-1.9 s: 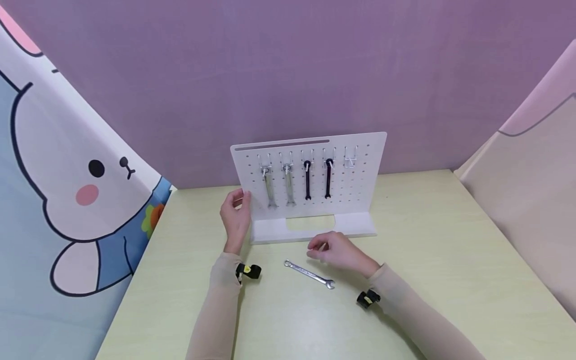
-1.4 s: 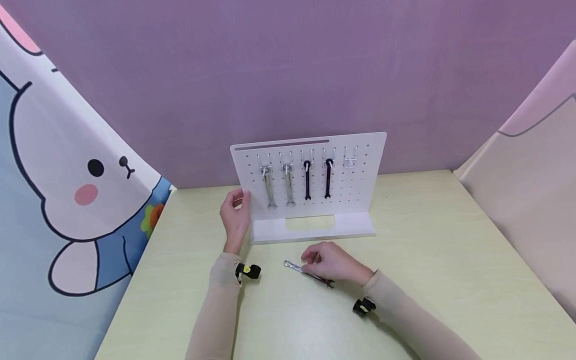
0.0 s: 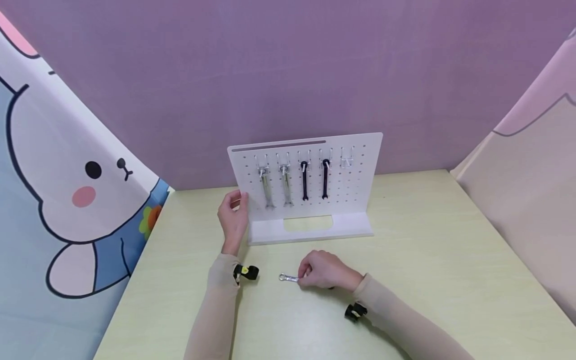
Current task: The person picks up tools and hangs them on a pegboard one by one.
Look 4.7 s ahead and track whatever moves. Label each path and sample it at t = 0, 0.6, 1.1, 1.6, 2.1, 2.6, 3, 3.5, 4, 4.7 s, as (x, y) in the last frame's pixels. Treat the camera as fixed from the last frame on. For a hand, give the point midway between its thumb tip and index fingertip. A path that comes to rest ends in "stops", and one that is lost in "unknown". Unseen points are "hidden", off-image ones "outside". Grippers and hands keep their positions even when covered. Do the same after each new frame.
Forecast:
silver combination wrench: (306, 283) (306, 285) (307, 281) (304, 276) (304, 273) (304, 269) (305, 263) (307, 254) (310, 245) (317, 233)
right hand: (298, 284) (300, 289) (298, 284) (295, 277) (294, 271) (295, 266) (297, 260) (300, 248) (303, 240) (311, 226)

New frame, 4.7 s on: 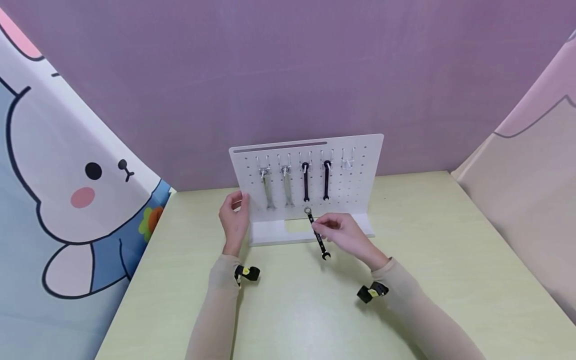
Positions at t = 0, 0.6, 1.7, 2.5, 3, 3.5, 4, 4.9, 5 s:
silver combination wrench: (318, 234) (325, 224) (339, 208) (348, 198) (351, 194) (351, 194) (350, 192) stops
right hand: (312, 227) (321, 217) (336, 198) (346, 188) (349, 185) (349, 185) (349, 182) (347, 178) (347, 178)

